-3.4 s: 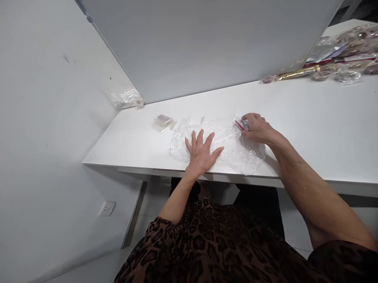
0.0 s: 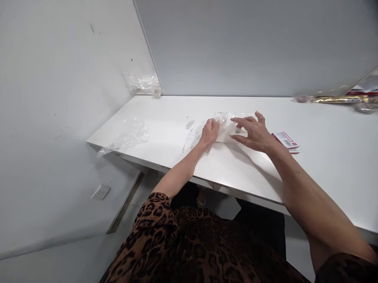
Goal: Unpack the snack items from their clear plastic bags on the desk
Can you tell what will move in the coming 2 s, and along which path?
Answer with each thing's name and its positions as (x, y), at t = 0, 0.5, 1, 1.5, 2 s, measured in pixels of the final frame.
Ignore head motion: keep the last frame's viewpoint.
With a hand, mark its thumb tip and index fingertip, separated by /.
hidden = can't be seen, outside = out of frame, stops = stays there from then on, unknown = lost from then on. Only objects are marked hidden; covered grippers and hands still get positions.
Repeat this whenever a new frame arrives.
clear plastic bag with pink snack: (224, 128) (225, 147) (231, 155) (233, 161) (225, 146)
left hand: (218, 120)/(215, 126) (211, 122)/(207, 117) (234, 123)/(229, 123) (226, 137)/(226, 135) (211, 121)/(213, 122)
right hand: (230, 135)/(226, 124) (229, 137)/(224, 129) (255, 112)/(255, 121) (265, 113)/(267, 109) (232, 133)/(230, 126)

